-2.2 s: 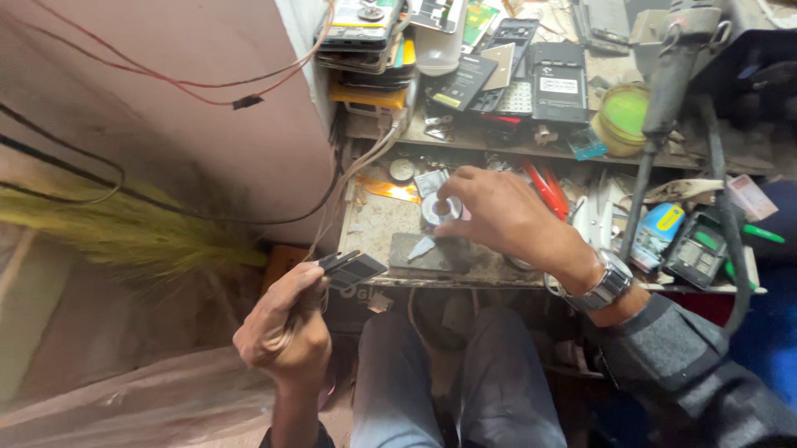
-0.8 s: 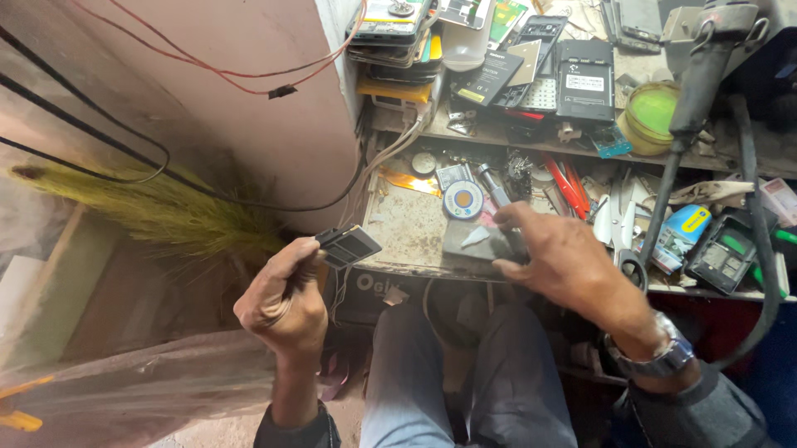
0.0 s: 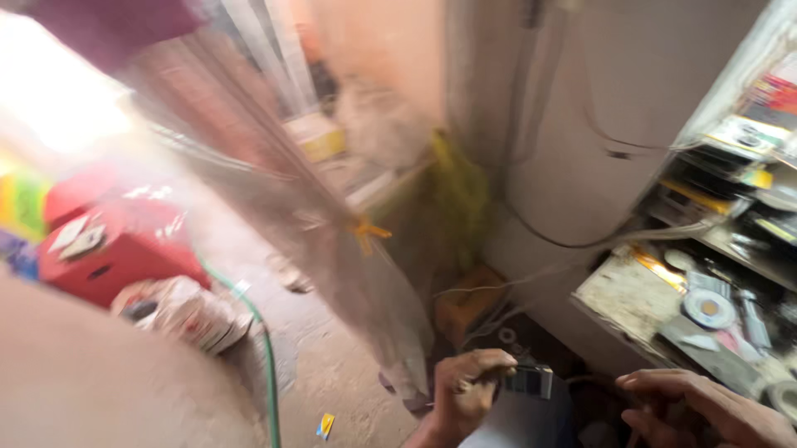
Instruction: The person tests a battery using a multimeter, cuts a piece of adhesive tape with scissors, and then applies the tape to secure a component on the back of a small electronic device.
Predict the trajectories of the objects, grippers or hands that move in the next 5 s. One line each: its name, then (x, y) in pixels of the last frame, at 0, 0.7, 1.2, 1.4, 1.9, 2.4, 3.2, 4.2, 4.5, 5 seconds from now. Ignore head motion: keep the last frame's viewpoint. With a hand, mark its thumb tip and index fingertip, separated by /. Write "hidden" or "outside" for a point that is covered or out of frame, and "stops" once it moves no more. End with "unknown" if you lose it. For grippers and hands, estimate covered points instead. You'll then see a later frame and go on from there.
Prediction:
flat black and silver phone battery: (529, 381) (466, 371) (392, 394) (353, 405) (545, 380) (691, 353) (670, 380) (662, 381) (651, 328) hidden
left hand: (503, 369)/(510, 360) (453, 362)/(453, 355) (474, 377)/(478, 360) (492, 375)/(500, 360) (556, 367)/(584, 365) (594, 319)/(606, 310) (612, 352)/(633, 337) (631, 359)/(647, 344) (620, 333)/(633, 303) (565, 253)/(582, 241)
right hand: (633, 411)/(634, 383) (151, 216)/(134, 115) (261, 337)/(228, 245) (392, 367)/(382, 282) outside outside (664, 411)/(670, 375) (666, 398)/(659, 376) (679, 364)/(682, 338) unknown

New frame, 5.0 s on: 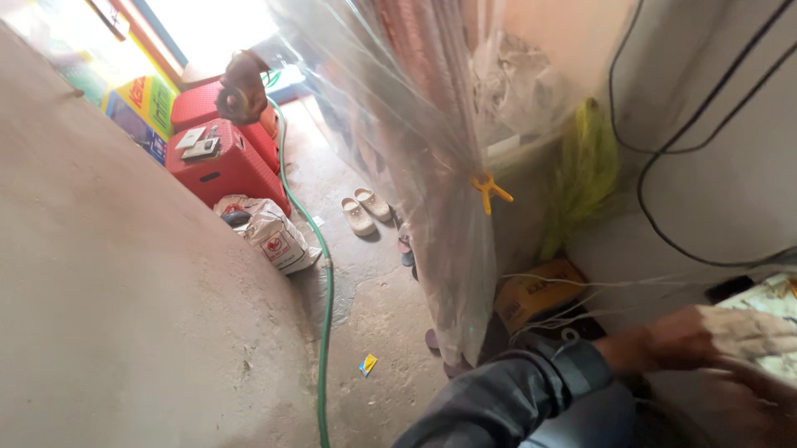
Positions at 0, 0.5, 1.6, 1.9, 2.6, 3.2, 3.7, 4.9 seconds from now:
small yellow adhesive tape roll: hidden (292, 81) (378, 126) (359, 195) (789, 445) outside outside outside
left hand: (755, 345)/(796, 343) (684, 313)/(710, 300) (539, 241)/(542, 224) (549, 248)/(551, 231) (717, 437)/(735, 404) outside outside outside

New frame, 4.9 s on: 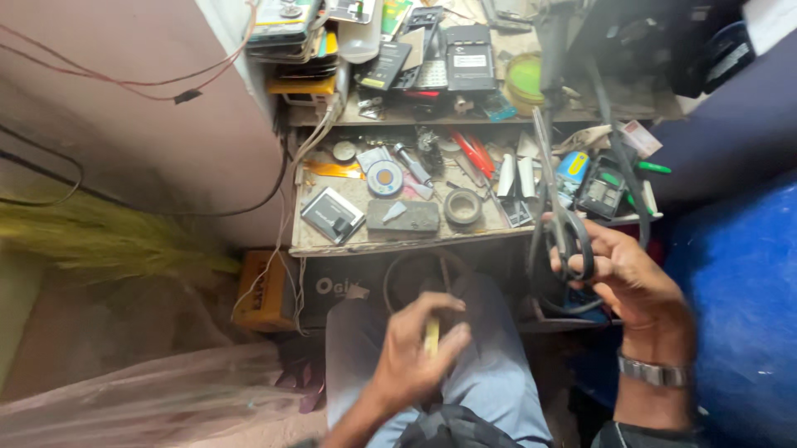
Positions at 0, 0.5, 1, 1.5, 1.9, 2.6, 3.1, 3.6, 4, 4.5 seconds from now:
small yellow adhesive tape roll: (432, 336) (468, 339) (467, 359) (413, 348) (416, 350) (426, 357) (410, 352) (423, 316) (427, 316) (455, 320)
large scissors with dark handles: (557, 205) (538, 305) (495, 361) (483, 370) (456, 384) (459, 387) (485, 357) (489, 357) (506, 367) (540, 312)
left hand: (465, 337)/(455, 307) (479, 344)/(466, 290) (471, 369)/(461, 330) (411, 351)/(419, 346) (414, 350)/(419, 347) (426, 362)/(435, 360) (407, 352)/(410, 351) (439, 319)/(433, 296) (455, 319)/(433, 294) (482, 328)/(458, 299)
right hand: (577, 262)/(549, 222) (512, 384)/(519, 326) (467, 406)/(487, 352) (490, 424)/(488, 356) (478, 447)/(467, 377) (474, 444)/(470, 386) (481, 403)/(494, 351) (486, 405)/(496, 347) (500, 411)/(500, 355) (493, 336)/(515, 297)

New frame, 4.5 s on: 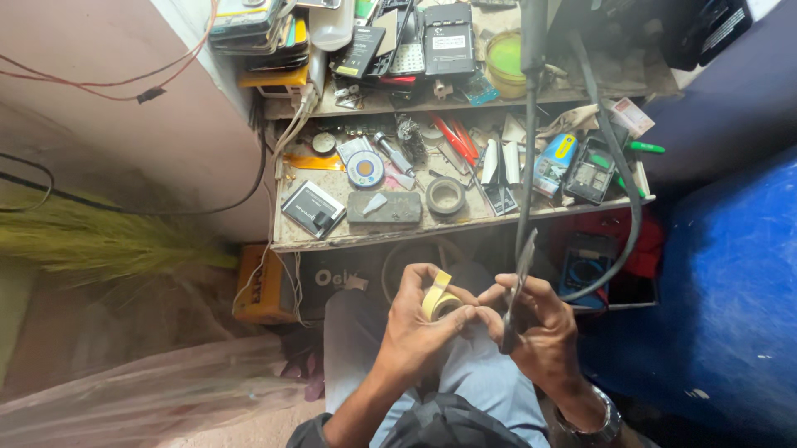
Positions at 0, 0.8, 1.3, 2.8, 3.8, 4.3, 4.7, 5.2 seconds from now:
small yellow adhesive tape roll: (441, 302) (495, 194) (491, 143) hidden (487, 135) stops
large scissors with dark handles: (518, 292) (647, 238) (662, 232) (629, 220) (540, 260) (466, 307) stops
tiny cut piece of tape: hidden (566, 249) (581, 246) (556, 243) (463, 256) (447, 264) (439, 262) (438, 264)
left hand: (468, 309)/(444, 280) (505, 214)/(489, 175) (508, 136)/(496, 133) (520, 125)/(508, 91) (458, 259)/(461, 264) (446, 270)/(451, 269) (440, 271)/(444, 268) (439, 272)/(442, 271)
right hand: (481, 316)/(502, 276) (575, 257)/(608, 229) (589, 255)/(623, 224) (566, 251)/(594, 217) (501, 303)/(512, 249) (447, 347)/(464, 300) stops

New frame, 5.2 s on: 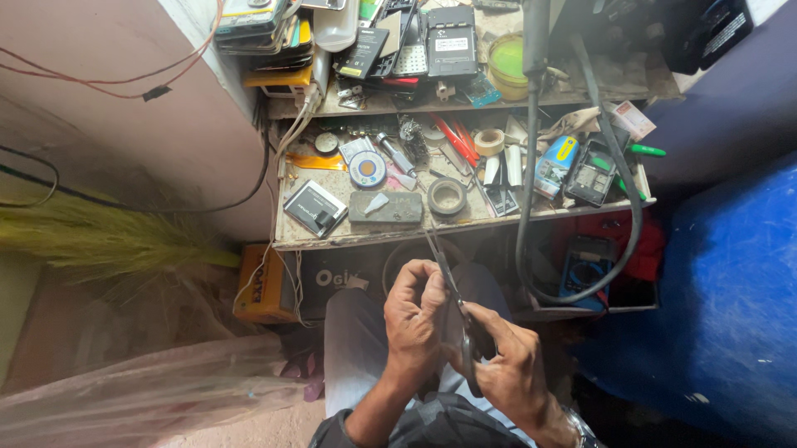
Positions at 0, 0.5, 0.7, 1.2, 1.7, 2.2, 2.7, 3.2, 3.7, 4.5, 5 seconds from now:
large scissors with dark handles: (462, 311) (464, 311) (460, 309) (465, 313) (466, 320) (467, 324) (468, 330) (516, 272) (513, 170) (506, 175) (506, 175)
tiny cut piece of tape: (438, 270) (439, 279) (435, 280) (430, 281) (435, 282) (433, 282) (437, 279) (418, 287) (408, 293) (407, 301) (421, 304)
left hand: (439, 278)/(442, 277) (437, 281)/(444, 280) (439, 283)/(444, 281) (434, 285)/(435, 285) (438, 286)/(442, 284) (436, 284)/(440, 286) (436, 285)/(441, 286) (416, 291)/(421, 294) (403, 297)/(406, 300) (411, 309)/(411, 311) (403, 311)/(403, 315)
right hand: (443, 353)/(465, 305) (444, 352)/(469, 302) (441, 357)/(466, 301) (442, 370)/(469, 304) (447, 368)/(465, 309) (447, 371)/(466, 311) (462, 376)/(454, 330) (495, 313)/(528, 255) (510, 198)/(537, 188) (430, 308)/(409, 297) (436, 303)/(429, 295)

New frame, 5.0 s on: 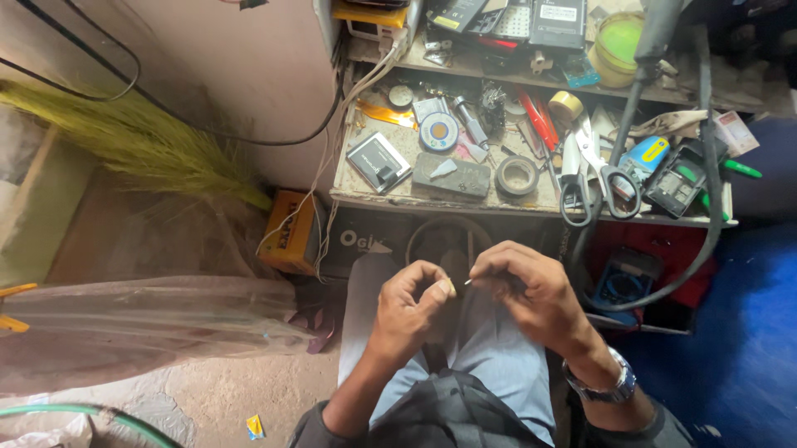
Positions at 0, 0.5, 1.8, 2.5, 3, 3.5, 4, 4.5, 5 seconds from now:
tiny cut piece of tape: (468, 281) (508, 266) (524, 258) (530, 258) (534, 260) (537, 260) (533, 263) stops
left hand: (445, 285)/(443, 289) (424, 286)/(423, 278) (336, 175)/(340, 162) (321, 170)/(321, 157) (357, 177)/(384, 146) (294, 151)/(324, 119) (301, 160)/(300, 119) (279, 163)/(281, 101) (280, 182)/(283, 108)
right hand: (483, 284)/(480, 274) (514, 270)/(513, 265) (531, 262)/(527, 257) (535, 263)/(532, 260) (541, 264)/(536, 261) (543, 265)/(541, 262) (540, 269)/(538, 266) stops

